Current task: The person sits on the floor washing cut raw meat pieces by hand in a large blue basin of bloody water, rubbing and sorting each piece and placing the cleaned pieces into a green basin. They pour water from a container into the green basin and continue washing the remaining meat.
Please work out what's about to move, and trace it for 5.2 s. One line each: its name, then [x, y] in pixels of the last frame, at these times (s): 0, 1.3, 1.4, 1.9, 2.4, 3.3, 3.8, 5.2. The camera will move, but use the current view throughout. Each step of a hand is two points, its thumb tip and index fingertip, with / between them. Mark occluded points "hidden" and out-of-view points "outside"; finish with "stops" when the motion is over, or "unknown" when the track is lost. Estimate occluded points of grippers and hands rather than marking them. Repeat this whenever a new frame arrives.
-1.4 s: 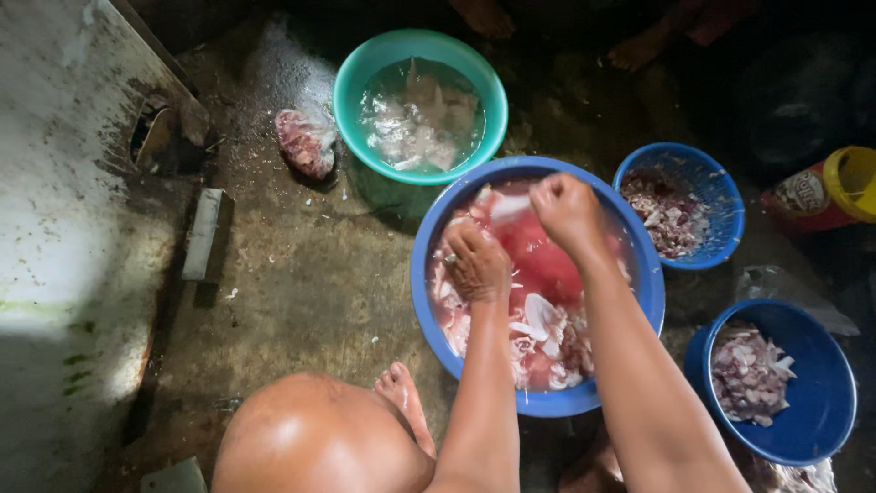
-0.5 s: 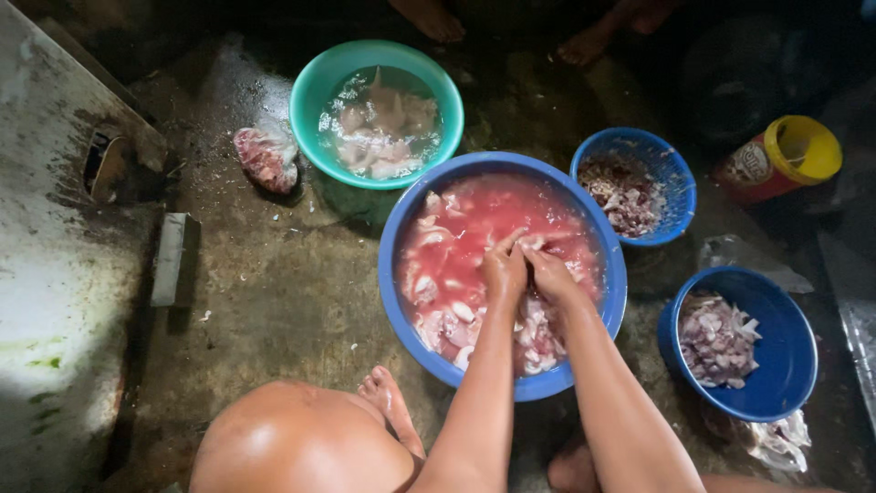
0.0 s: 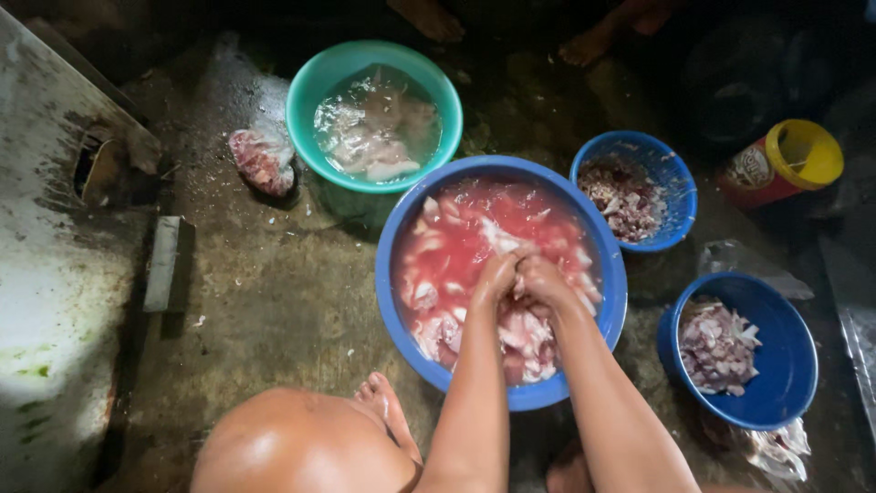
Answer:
raw chicken wing with pointed tip: [506, 244] [524, 250] [523, 250] [525, 254] [516, 259] [523, 245] [406, 143] hidden
left hand: [522, 247]/[528, 252] [522, 242]/[524, 235] [522, 241]/[524, 234] [525, 244]/[528, 238] [499, 235]/[499, 240] [437, 177]/[446, 190] [463, 211]/[463, 204] [504, 234]/[508, 231]
right hand: [509, 261]/[507, 272] [539, 260]/[538, 248] [538, 258]/[539, 252] [535, 238]/[538, 230] [515, 266]/[514, 268] [536, 253]/[534, 266] [450, 141]/[446, 147] [523, 259]/[518, 255]

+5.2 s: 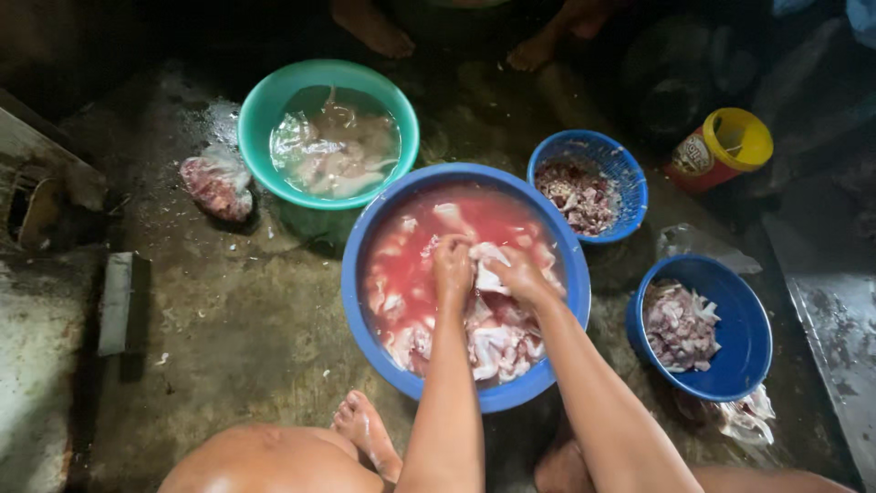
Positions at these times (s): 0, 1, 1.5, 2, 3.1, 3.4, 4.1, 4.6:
pale raw chicken piece: [489, 266] [476, 273] [473, 253] [452, 250] [451, 170] [365, 177] stops
left hand: [465, 238]/[469, 234] [478, 244]/[487, 237] [457, 233]/[474, 235] [478, 241]/[484, 260] [447, 241]/[426, 211] [448, 256]/[447, 248] [429, 223]/[454, 239] [477, 244]/[468, 248]
right hand: [487, 261]/[482, 257] [483, 248]/[480, 266] [497, 278]/[479, 252] [470, 261]/[470, 278] [454, 185]/[447, 178] [412, 175]/[411, 165] [469, 282]/[467, 285] [485, 250]/[482, 258]

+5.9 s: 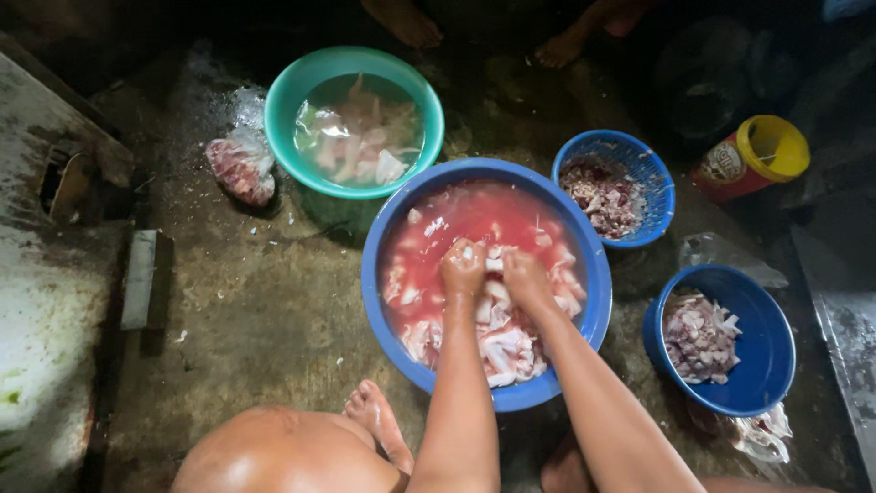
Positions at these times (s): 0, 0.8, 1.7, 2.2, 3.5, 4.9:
pale raw chicken piece: [494, 259] [488, 264] [445, 256] [447, 265] [480, 257] hidden
left hand: [481, 243]/[477, 251] [466, 246]/[462, 248] [429, 237]/[439, 240] [443, 237]/[456, 242] [462, 232]/[469, 248] [462, 242]/[460, 226]
right hand: [505, 250]/[501, 260] [509, 254]/[502, 269] [493, 265]/[497, 263] [455, 260]/[454, 255] [490, 250]/[491, 253] [505, 258]/[500, 257]

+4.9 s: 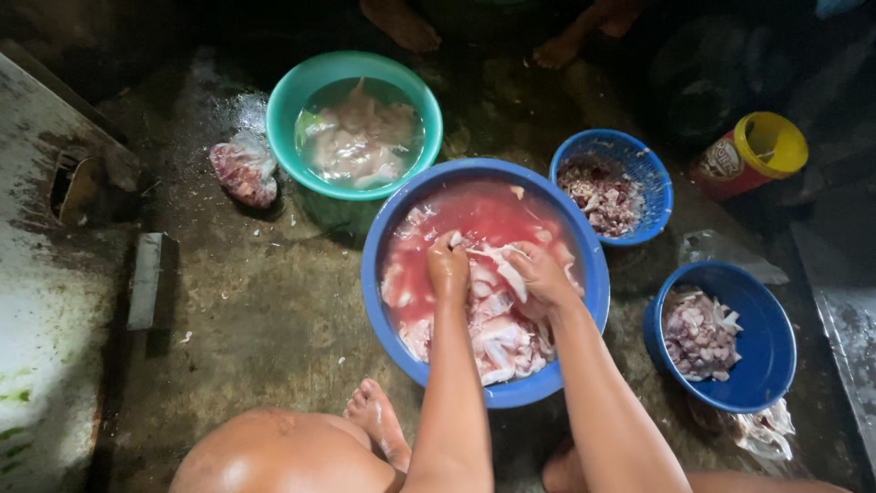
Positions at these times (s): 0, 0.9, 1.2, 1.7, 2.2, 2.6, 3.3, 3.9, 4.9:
raw chicken wing with loose skin: [506, 267] [501, 253] [510, 245] [506, 252] [505, 253] [502, 251] [500, 253] [500, 252] [515, 242]
left hand: [461, 241]/[459, 225] [490, 238]/[499, 233] [504, 234]/[508, 238] [505, 234]/[511, 247] [504, 250]/[504, 232] [504, 254]/[509, 242] [503, 253]/[504, 254] [505, 256]/[502, 250] [501, 246]/[503, 256]
right hand: [504, 256]/[499, 255] [518, 255]/[523, 243] [512, 253]/[509, 235] [510, 249]/[506, 245] [510, 249]/[509, 242] [508, 251]/[511, 254] [500, 268]/[509, 257] [509, 262]/[507, 249] [522, 240]/[525, 232]

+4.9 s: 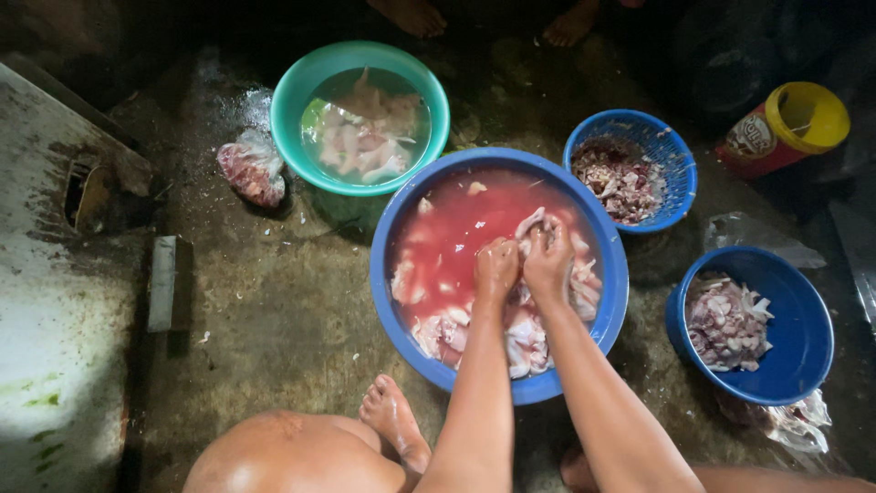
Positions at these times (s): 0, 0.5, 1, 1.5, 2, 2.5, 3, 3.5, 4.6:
raw chicken wing with loose skin: [528, 231] [534, 237] [515, 248] [494, 243] [483, 243] [448, 205] [388, 158] hidden hidden
pinkish raw chicken piece: hidden hidden hidden hidden hidden hidden hidden [546, 248] [501, 256]
left hand: [514, 236]/[516, 246] [503, 223]/[503, 233] [519, 230]/[489, 222] [473, 207]/[491, 215] [459, 200]/[483, 226] [450, 199]/[473, 223] [470, 220]/[470, 232] [540, 227]/[540, 225] [442, 207]/[453, 225]
right hand: [535, 229]/[539, 220] [554, 225]/[552, 217] [510, 242]/[508, 241] [499, 247]/[511, 230] [514, 238]/[521, 244] [459, 197]/[453, 204] [544, 215]/[555, 208] [550, 253]/[538, 241] [506, 267]/[503, 267]

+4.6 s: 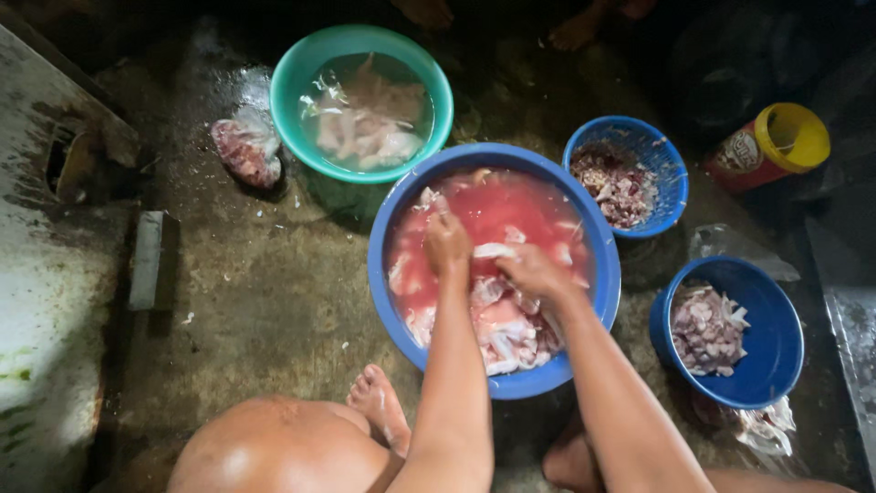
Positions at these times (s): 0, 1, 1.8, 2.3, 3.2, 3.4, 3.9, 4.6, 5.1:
pinkish raw chicken piece: [494, 252] [502, 224] [432, 136] hidden hidden hidden hidden hidden hidden
pale raw chicken piece: hidden hidden hidden hidden [499, 222] [473, 235] [469, 247] [469, 151] [393, 141]
left hand: [439, 199]/[449, 218] [480, 210]/[501, 221] [451, 217]/[459, 229] [522, 209]/[509, 207] [519, 220]/[519, 235] [491, 218]/[487, 215] [431, 200]/[442, 213] [462, 217]/[464, 229] [506, 222]/[485, 212]
right hand: [498, 263]/[495, 263] [508, 224]/[499, 221] [448, 155]/[445, 151] [520, 268]/[509, 255] [507, 246]/[512, 242] [488, 264]/[488, 254] [509, 243]/[519, 242] [482, 162]/[482, 148] [535, 259]/[540, 256]

